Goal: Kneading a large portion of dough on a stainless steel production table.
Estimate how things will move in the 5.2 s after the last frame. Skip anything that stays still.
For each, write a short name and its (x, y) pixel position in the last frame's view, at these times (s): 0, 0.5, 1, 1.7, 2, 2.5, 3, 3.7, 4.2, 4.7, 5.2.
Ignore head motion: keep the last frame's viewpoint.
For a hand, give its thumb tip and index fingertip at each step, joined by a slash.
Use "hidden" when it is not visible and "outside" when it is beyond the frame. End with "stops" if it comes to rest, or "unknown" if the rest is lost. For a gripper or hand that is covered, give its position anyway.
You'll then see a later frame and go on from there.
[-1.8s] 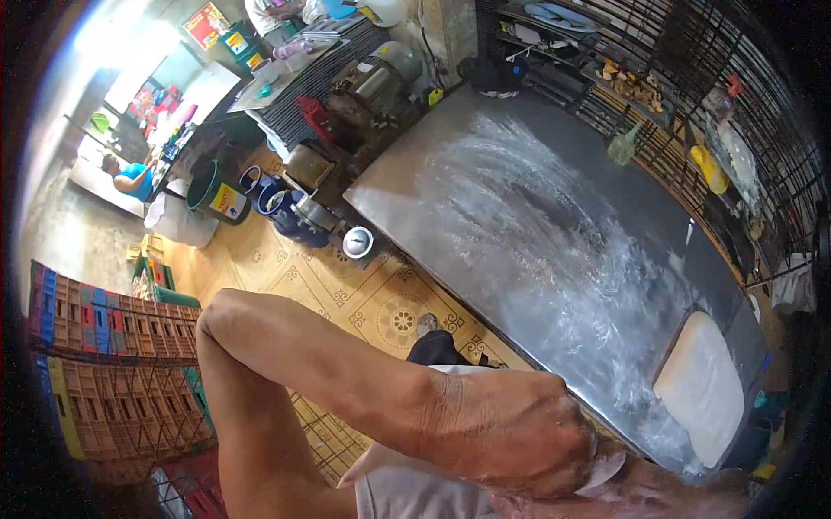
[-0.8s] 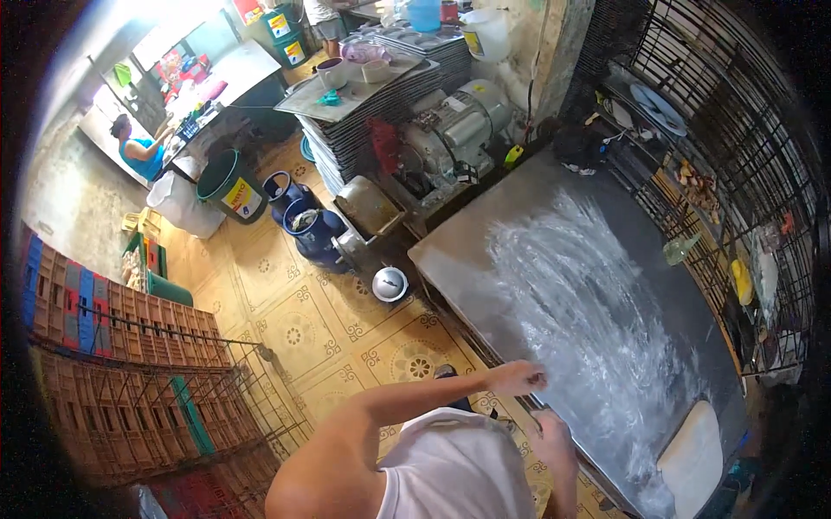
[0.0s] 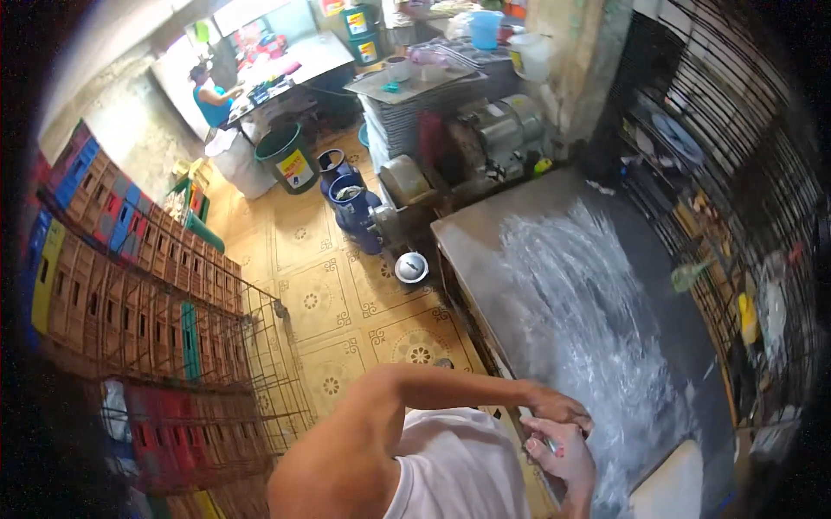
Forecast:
left hand: (559, 438)/(580, 433) (574, 441)/(583, 434) (507, 365)/(518, 341) (496, 369)/(515, 344) (500, 355)/(516, 337) (525, 442)/(531, 439) outside outside/(661, 514) (643, 511)/(661, 501) (644, 515)/(660, 502) outside/(663, 511)
right hand: (529, 446)/(526, 421) (554, 459)/(555, 439) (526, 450)/(533, 447) (453, 482)/(450, 480) (485, 474)/(484, 472) (432, 518)/(427, 516) outside outside outside unknown

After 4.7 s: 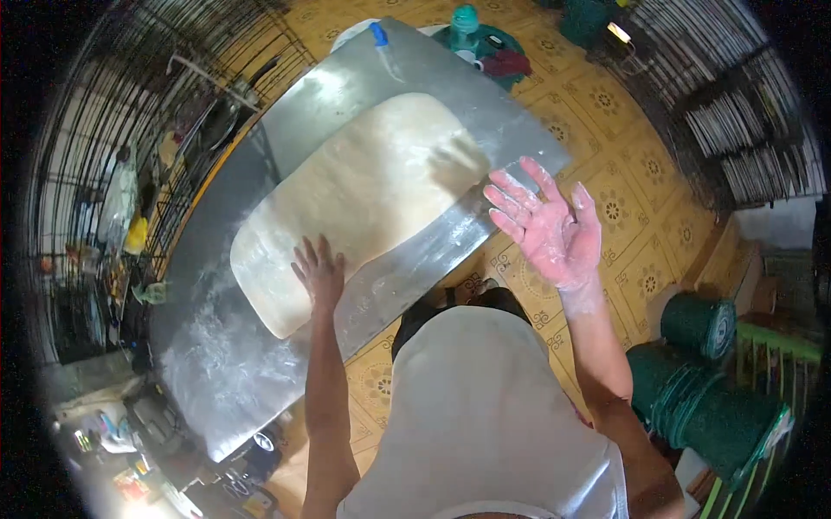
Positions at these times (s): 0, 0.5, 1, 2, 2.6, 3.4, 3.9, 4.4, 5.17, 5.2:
large slab of pale dough: (355, 204) (355, 204) (355, 204) (355, 208) (364, 208) (355, 216) (364, 206) (358, 210) (345, 220) (343, 224)
left hand: (340, 256)/(321, 236) (343, 254)/(323, 235) (338, 247)/(313, 234) (423, 159)/(399, 143) (439, 165)/(415, 141) (433, 166)/(410, 148) (381, 192)/(362, 170) (377, 191)/(356, 173) (388, 182)/(364, 164) (388, 183)/(364, 166)
right hand: (580, 180)/(522, 160) (470, 178)/(427, 182) (460, 145)/(455, 125) (409, 163)/(395, 141) (418, 162)/(403, 140) (418, 172)/(403, 149) (401, 167)/(393, 139) (400, 167)/(388, 141) stops

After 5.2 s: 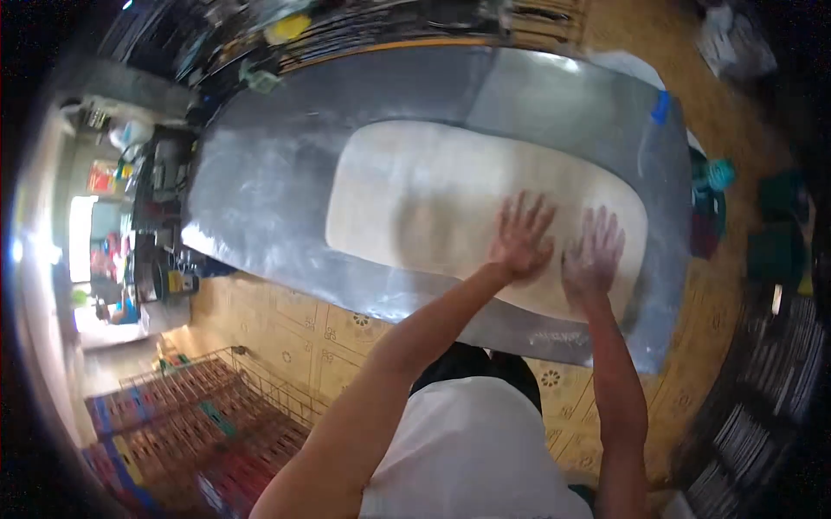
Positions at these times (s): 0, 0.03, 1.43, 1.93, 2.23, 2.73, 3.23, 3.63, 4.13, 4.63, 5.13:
large slab of pale dough: (480, 211) (474, 212) (466, 204) (473, 211) (500, 218) stops
left hand: (547, 241)/(548, 204) (546, 241)/(546, 203) (379, 189)/(358, 168) (376, 191)/(360, 172) (367, 185)/(352, 164) stops
right hand: (569, 243)/(590, 212) (568, 242)/(588, 211) (596, 224)/(612, 202) (579, 232)/(597, 213) (573, 230)/(600, 209) stops

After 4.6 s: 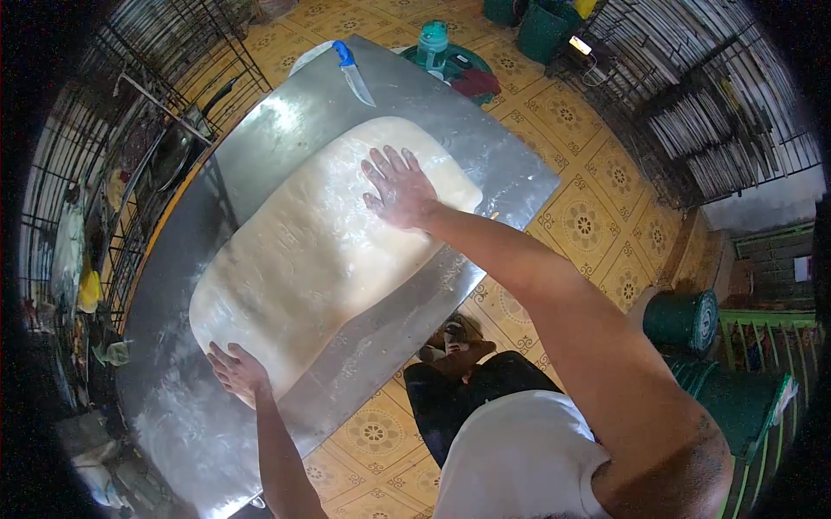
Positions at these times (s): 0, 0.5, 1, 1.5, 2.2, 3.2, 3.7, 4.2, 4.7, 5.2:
large slab of pale dough: (325, 252) (324, 252) (324, 252) (327, 250) (318, 259) (324, 257) (321, 254) (321, 255) (319, 257) (300, 277)

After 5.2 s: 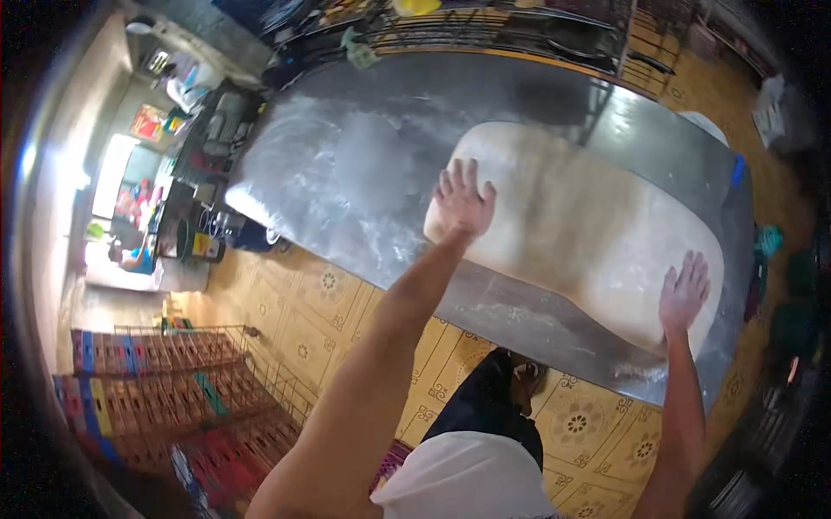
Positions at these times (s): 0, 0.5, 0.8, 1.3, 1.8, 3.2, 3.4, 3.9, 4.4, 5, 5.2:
large slab of pale dough: (580, 230) (578, 228) (579, 229) (590, 232) (608, 245) (600, 239) (610, 246) (609, 243) (609, 243) (607, 241) (602, 238)
right hand: (674, 271)/(693, 249) (678, 268)/(694, 249) (677, 270)/(694, 251) (666, 267)/(688, 249) (666, 268)/(690, 252) (659, 261)/(682, 246) (669, 271)/(692, 254) stops

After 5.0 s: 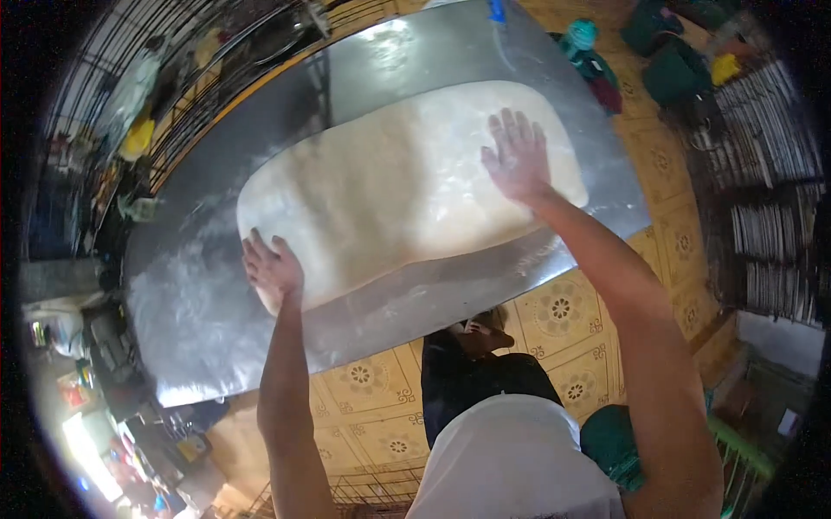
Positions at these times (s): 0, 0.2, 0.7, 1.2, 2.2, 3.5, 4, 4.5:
large slab of pale dough: (406, 184) (398, 187) (412, 186) (408, 186) (411, 184) (366, 197) (376, 193) (361, 206)
right hand: (486, 151)/(496, 117) (480, 151)/(489, 116) (481, 151)/(492, 117) (480, 152)/(490, 118) (480, 152)/(492, 118) (500, 144)/(499, 113) (504, 133)/(507, 107) (490, 140)/(493, 111)

